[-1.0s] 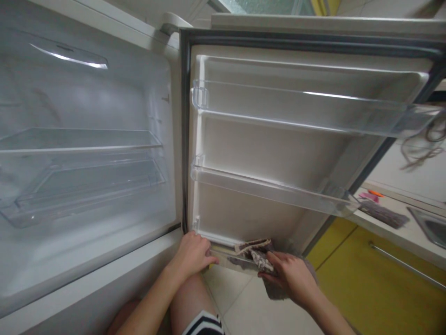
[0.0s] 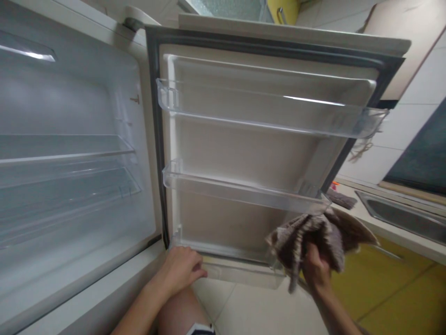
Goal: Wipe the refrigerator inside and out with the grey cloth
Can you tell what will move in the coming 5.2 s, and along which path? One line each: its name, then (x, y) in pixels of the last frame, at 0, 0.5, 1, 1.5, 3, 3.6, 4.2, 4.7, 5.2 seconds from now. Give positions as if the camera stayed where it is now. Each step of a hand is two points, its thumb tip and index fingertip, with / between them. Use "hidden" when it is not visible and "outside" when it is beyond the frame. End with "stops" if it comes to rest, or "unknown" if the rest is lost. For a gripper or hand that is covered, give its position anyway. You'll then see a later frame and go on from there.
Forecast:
grey-brown patterned cloth: (317, 238) (304, 238) (299, 230) (285, 219) (282, 212) (279, 235) (205, 213) (206, 221) (206, 225)
white refrigerator door: (254, 156) (248, 159) (246, 160) (240, 160) (250, 158) (253, 158) (260, 160) stops
left hand: (205, 273)/(197, 272) (205, 272)/(200, 272) (208, 270)/(201, 269) (211, 262)/(205, 262) (216, 260)/(210, 256) stops
right hand: (306, 234)/(303, 228) (287, 217)/(302, 213) (301, 207)/(311, 199) (284, 197)/(290, 196) (279, 194)/(286, 200) (274, 219)/(283, 228) (186, 211)/(189, 197) (193, 239)/(185, 233) (194, 242)/(189, 241)

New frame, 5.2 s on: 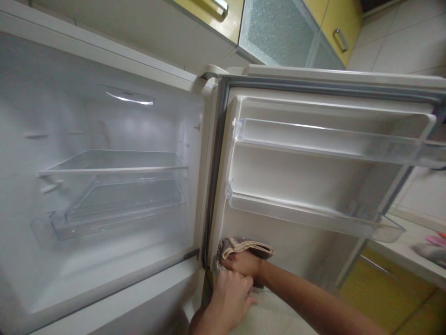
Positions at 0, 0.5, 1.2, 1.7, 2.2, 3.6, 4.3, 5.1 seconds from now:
grey-brown patterned cloth: (242, 252) (250, 263) (263, 285) (257, 292) hidden (237, 226) (278, 234) (268, 254)
white refrigerator door: (314, 186) (308, 189) (318, 196) (326, 197) (323, 195) (314, 187) (310, 184) (306, 188)
left hand: (257, 303)/(248, 293) (256, 306)/(248, 297) (257, 315)/(253, 270) (258, 312)/(249, 269) (256, 310)/(250, 277) (256, 302)/(244, 292) (257, 302)/(243, 291) (238, 293)/(241, 275)
right hand: (229, 268)/(224, 266) (235, 291)/(232, 282) (262, 305)/(253, 294) (237, 291)/(228, 282) unknown

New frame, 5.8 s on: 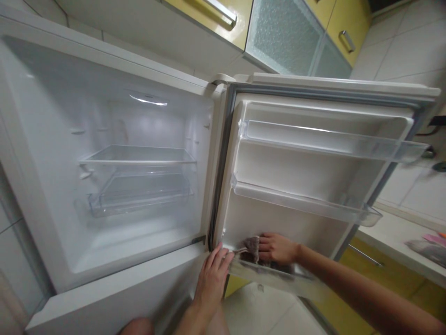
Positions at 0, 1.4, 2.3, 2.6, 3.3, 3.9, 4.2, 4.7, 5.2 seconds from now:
grey-brown patterned cloth: (258, 251) (262, 250) (252, 216) (234, 218) (251, 221) (240, 213) (233, 236) (259, 253) (260, 243)
white refrigerator door: (307, 184) (303, 184) (305, 180) (306, 182) (305, 184) (307, 183) (305, 184) (304, 181) (298, 181)
right hand: (258, 258)/(256, 256) (259, 252)/(258, 249) (260, 219)/(250, 213) (236, 225)/(232, 219) (260, 228)/(252, 220) (251, 217)/(240, 208) (238, 257)/(230, 243) (273, 267)/(263, 265) (274, 247)/(264, 247)

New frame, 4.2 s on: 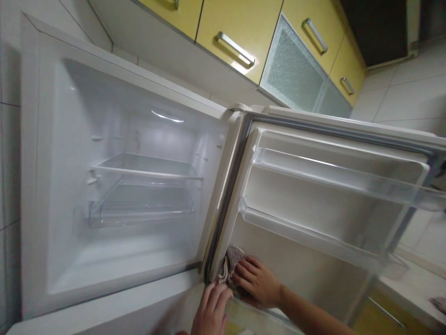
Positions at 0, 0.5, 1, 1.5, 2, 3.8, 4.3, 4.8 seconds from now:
grey-brown patterned cloth: (234, 267) (263, 294) (265, 281) (224, 243) (213, 239) (182, 284) (249, 259) (342, 224)
white refrigerator door: (319, 219) (319, 215) (312, 214) (325, 222) (343, 237) (346, 232) stops
left hand: (214, 313)/(232, 294) (214, 312)/(230, 293) (218, 315)/(232, 293) (217, 321)/(228, 291) (207, 323)/(221, 295) (169, 277)/(176, 262) (146, 279)/(169, 261) (255, 245)/(270, 247)
right hand: (239, 296)/(231, 276) (280, 316)/(268, 310) (281, 288)/(269, 286) (240, 255)/(227, 248) (210, 258)/(205, 252) (226, 268)/(215, 268) unknown

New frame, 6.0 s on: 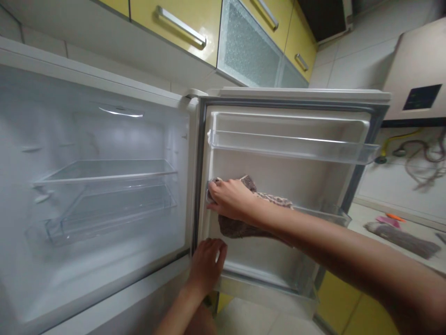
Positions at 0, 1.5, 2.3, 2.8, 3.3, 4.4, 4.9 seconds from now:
grey-brown patterned cloth: (247, 210) (229, 211) (287, 224) (225, 210) (278, 221) (238, 207) (278, 215)
white refrigerator door: (280, 190) (287, 191) (288, 184) (285, 188) (275, 187) (286, 192) (276, 186)
left hand: (222, 247)/(224, 253) (234, 284)/(219, 276) (236, 283)/(224, 278) (236, 282)/(222, 276) (231, 279)/(219, 278) (234, 284)/(218, 276) (232, 279)/(220, 278)
right hand: (206, 207)/(216, 193) (194, 195)/(213, 194) (264, 202)/(284, 205) (193, 188)/(215, 196) (246, 208)/(264, 202) (219, 195)/(219, 197) (257, 209)/(266, 205)

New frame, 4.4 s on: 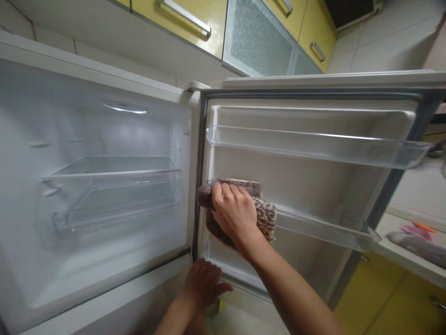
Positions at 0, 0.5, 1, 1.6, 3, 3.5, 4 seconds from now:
grey-brown patterned cloth: (238, 211) (285, 223) (280, 223) (238, 214) (300, 229) (294, 196) (287, 156)
white refrigerator door: (296, 195) (284, 187) (301, 189) (298, 191) (295, 186) (290, 188) (301, 187)
left hand: (233, 291)/(217, 280) (232, 284)/(220, 282) (236, 289)/(222, 283) (236, 289)/(220, 280) (240, 283)/(227, 280) (238, 284)/(225, 279) (240, 286)/(225, 279)
right hand: (218, 196)/(218, 198) (261, 214)/(272, 210) (251, 211)/(262, 207) (215, 205)/(221, 198) (272, 210)/(287, 206) unknown

